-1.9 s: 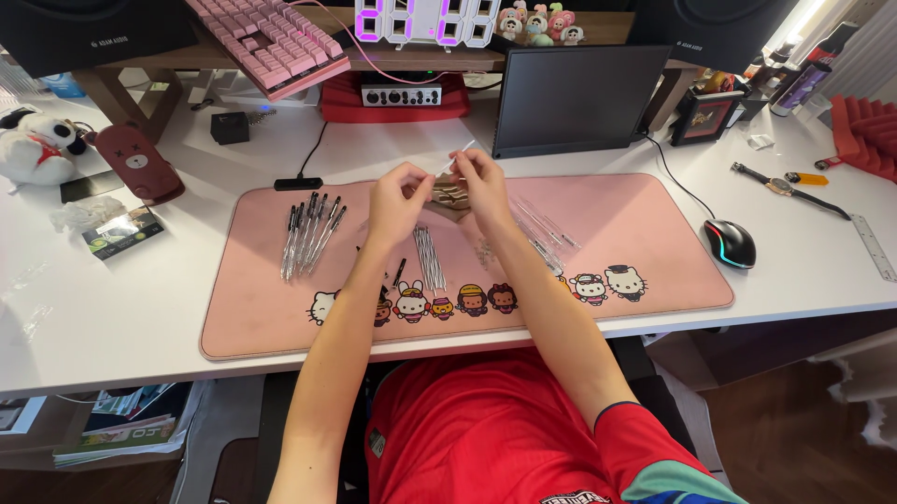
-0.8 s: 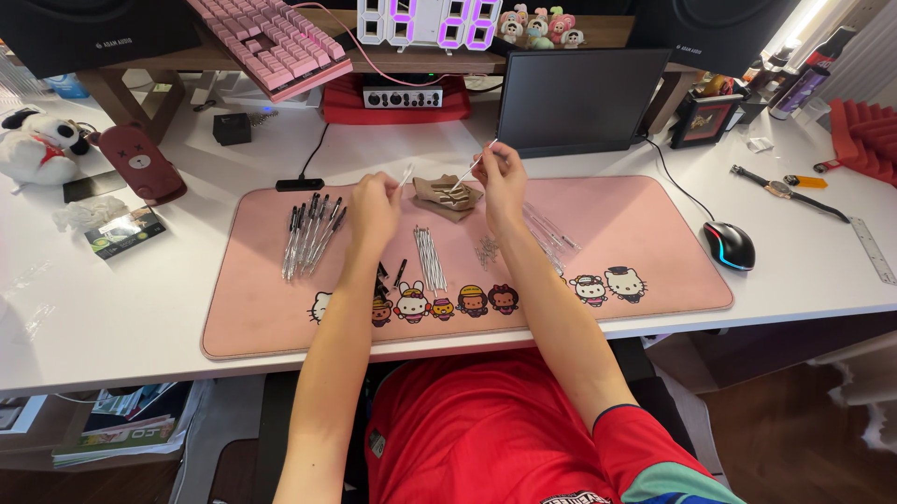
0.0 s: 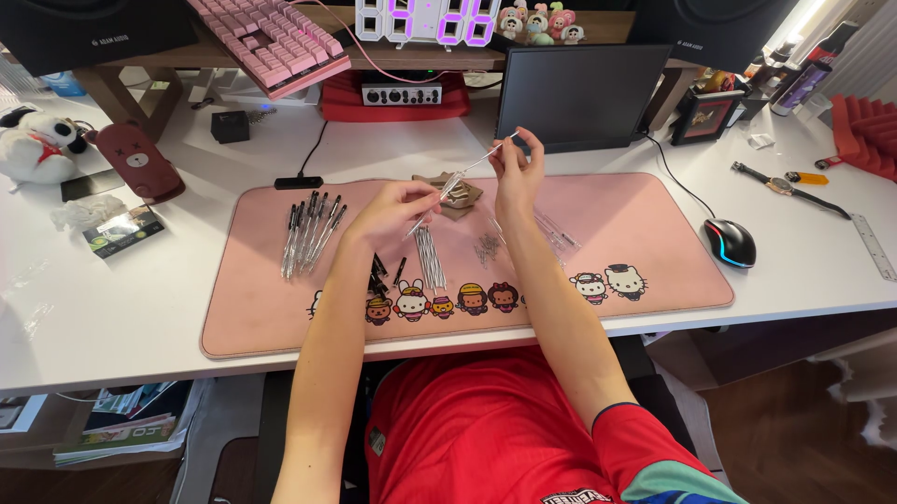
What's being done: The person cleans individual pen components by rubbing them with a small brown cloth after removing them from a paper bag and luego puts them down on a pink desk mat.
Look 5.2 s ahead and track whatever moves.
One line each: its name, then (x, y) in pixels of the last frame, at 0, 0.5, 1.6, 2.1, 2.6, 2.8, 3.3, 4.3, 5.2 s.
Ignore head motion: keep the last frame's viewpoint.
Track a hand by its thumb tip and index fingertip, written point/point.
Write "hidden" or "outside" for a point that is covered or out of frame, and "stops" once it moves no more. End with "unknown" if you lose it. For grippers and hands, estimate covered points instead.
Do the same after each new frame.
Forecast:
clear pen barrel: (433, 204) (433, 204) (423, 194) (390, 183) (386, 193) (385, 193) hidden hidden (395, 215)
thin white pen refill: (479, 158) (478, 160) hidden hidden hidden hidden hidden hidden (403, 176)
black pen tip section: (399, 269) (399, 269) (399, 269) (399, 269) (399, 269) (399, 269) (411, 235) (433, 170) (417, 163)
left hand: (439, 199)/(445, 197) (440, 199)/(444, 197) (430, 184)/(429, 180) (398, 187)/(389, 179) (391, 204)/(379, 196) (392, 205)/(381, 198) (392, 189)/(381, 192) (428, 181)/(425, 178) (406, 177)/(409, 168)
right hand: (508, 140)/(519, 131) (502, 141)/(512, 131) (445, 169)/(440, 154) (444, 182)/(445, 171) (407, 217)/(410, 207) (403, 269)/(394, 262) (397, 276)/(398, 271) (433, 169)/(436, 162) (438, 177)/(441, 177)

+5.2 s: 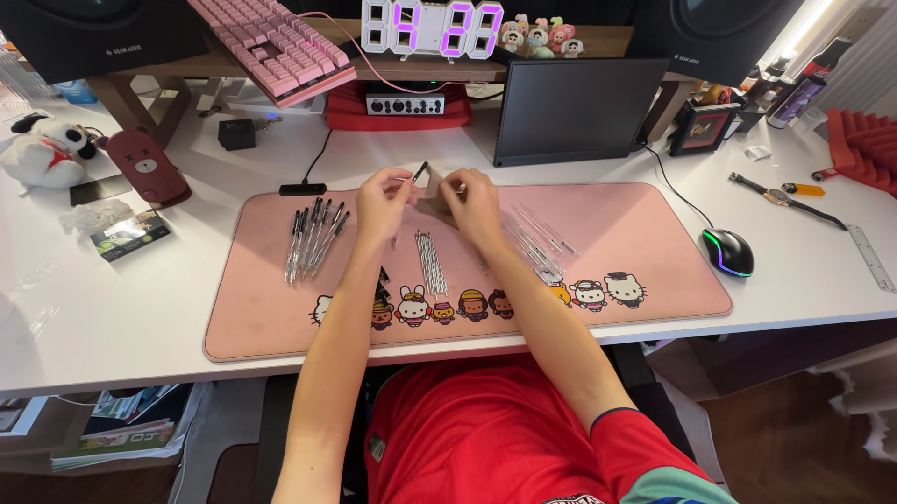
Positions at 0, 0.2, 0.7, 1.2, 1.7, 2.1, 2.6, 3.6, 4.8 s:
black pen tip section: (421, 171) (427, 173) (429, 185) (435, 191) hidden hidden hidden (425, 178) (420, 174)
left hand: (410, 184)/(412, 176) (417, 186)/(420, 175) (434, 190)/(435, 181) (443, 198)/(439, 185) (435, 189)/(435, 189) (431, 181)/(434, 194) (437, 190)/(433, 185) (430, 185)/(427, 173) (415, 166)/(413, 166)
right hand: (440, 185)/(443, 185) (459, 170)/(459, 171) (447, 171)/(447, 171) (448, 171)/(445, 182) (448, 170)/(447, 178) (445, 169)/(445, 178) (445, 173)/(446, 179) (443, 175)/(447, 180) (436, 182)/(435, 179)

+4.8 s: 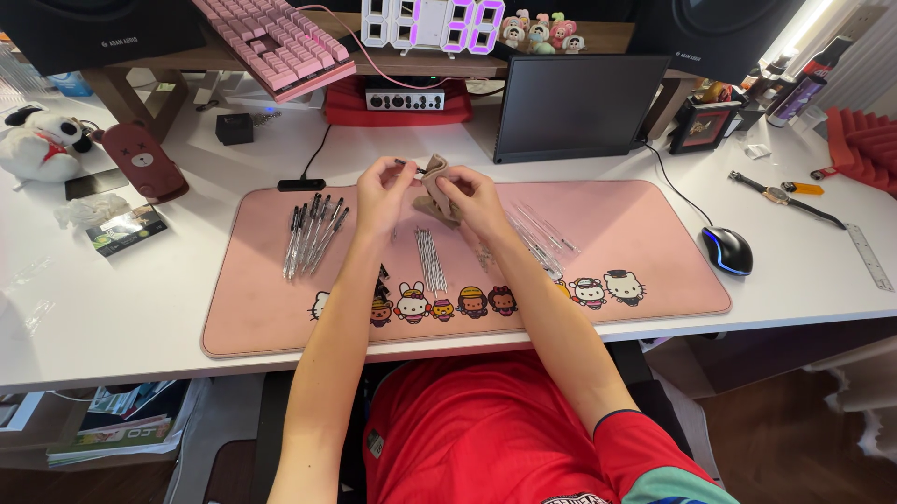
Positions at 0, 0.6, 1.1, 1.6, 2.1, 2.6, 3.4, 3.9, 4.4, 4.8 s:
left hand: (415, 163)/(412, 162) (439, 183)/(433, 177) (441, 184)/(434, 180) (432, 178)/(440, 188) (435, 183)/(442, 193) stops
right hand: (436, 179)/(435, 176) (440, 171)/(438, 169) (452, 167)/(449, 174) (453, 165)/(449, 174) (445, 170)/(447, 174) (452, 166)/(452, 180) (447, 168)/(446, 181) (447, 169)/(446, 180) (458, 164)/(450, 181) (447, 167)/(450, 183)

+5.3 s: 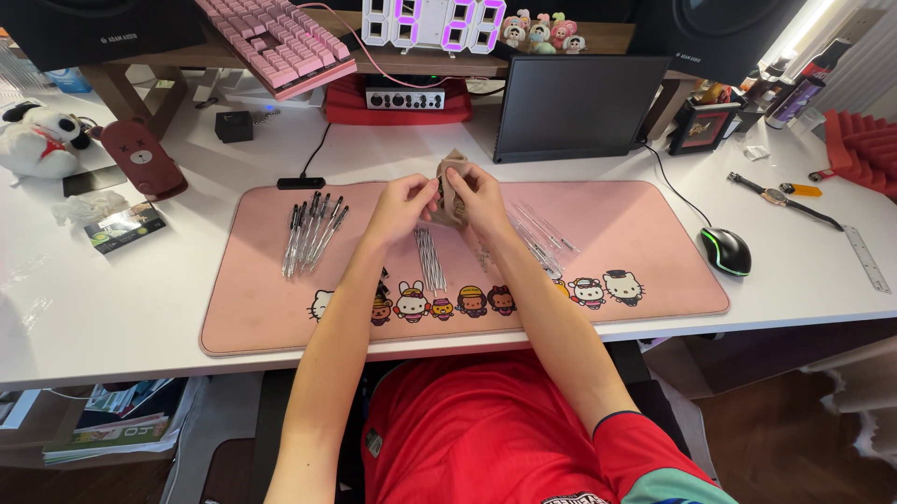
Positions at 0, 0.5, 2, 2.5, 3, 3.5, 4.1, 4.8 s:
small brown cloth: (450, 189) (448, 190) (446, 192) (446, 192) (444, 193) (445, 191) (452, 198) (436, 203)
thin white pen refill: hidden hidden (419, 177) (419, 175) (419, 178) (419, 175) (394, 167) (406, 171)
black pen tip section: hidden hidden (432, 177) (432, 174) (433, 176) (433, 173) (413, 157) (425, 161)
left hand: (436, 181)/(440, 198) (434, 181)/(439, 196) (425, 169)/(430, 190) (421, 166)/(427, 188) (424, 169)/(430, 187) (423, 169)/(429, 187) (394, 159)/(405, 178) (409, 167)/(418, 181)
right hand: (445, 168)/(446, 182) (443, 169)/(447, 184) (446, 167)/(449, 184) (450, 166)/(451, 181) (448, 168)/(452, 182) (450, 165)/(453, 181) (464, 165)/(476, 158) (430, 184)/(432, 179)

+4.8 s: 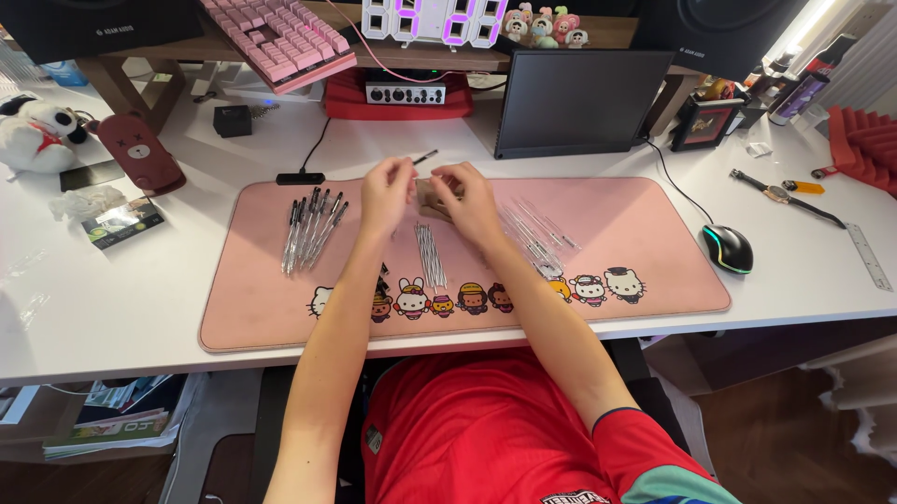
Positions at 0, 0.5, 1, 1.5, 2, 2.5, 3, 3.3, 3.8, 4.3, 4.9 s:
clear pen barrel: hidden hidden (398, 197) (413, 176) (427, 183) (433, 193) (435, 199) (438, 198) (440, 194) (436, 193) (433, 191)
thin white pen refill: (406, 167) (438, 172) (462, 169) (478, 164) (485, 156) (491, 149) (489, 146) (487, 145) hidden hidden hidden
black pen tip section: (426, 157) (468, 153) (446, 153) (460, 146) (463, 148) (474, 158) (475, 158) (475, 157) (464, 164) (454, 168) (449, 166)
left hand: (410, 162)/(418, 176) (420, 167)/(426, 176) (403, 203)/(392, 202) (414, 174)/(410, 166) (433, 177)/(431, 169) (438, 189)/(439, 179) (441, 195)/(444, 185) (443, 197)/(445, 190) (442, 195)/(446, 188) (440, 191)/(443, 182) (438, 186)/(441, 180)
right hand: (430, 180)/(432, 174) (456, 162)/(453, 168) (455, 165)/(457, 165) (470, 156)/(467, 154) (477, 153)/(479, 144) (489, 146)/(489, 143) (491, 142)/(490, 138) (490, 143)/(489, 137) (472, 152)/(471, 145) (464, 156)/(460, 148) (458, 159)/(453, 145)

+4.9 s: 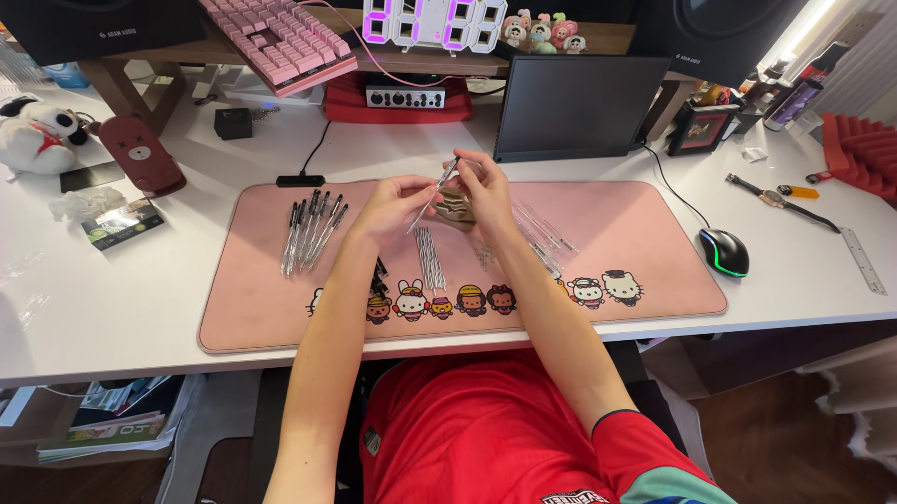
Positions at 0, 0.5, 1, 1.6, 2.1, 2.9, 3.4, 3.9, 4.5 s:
clear pen barrel: (433, 195) (445, 190) (442, 191) (444, 188) (444, 189) (402, 158) (432, 193) (455, 163) (418, 175)
black pen tip section: (450, 169) (461, 166) (460, 164) (461, 162) (462, 162) (424, 171) (423, 170) (421, 168) (408, 141)
left hand: (438, 189)/(441, 183) (445, 193)/(447, 193) (442, 195)/(444, 194) (442, 193)/(444, 192) (444, 191)/(446, 192) (410, 159)/(410, 158) (431, 171)/(440, 178) (398, 154)/(417, 164) (418, 159)/(413, 143)
right hand: (458, 163)/(454, 149) (466, 162)/(470, 144) (452, 171)/(467, 150) (453, 169)/(467, 144) (451, 168)/(466, 144) (440, 178)/(438, 177) (457, 159)/(435, 167) (473, 156)/(466, 156) (423, 196)/(421, 191)

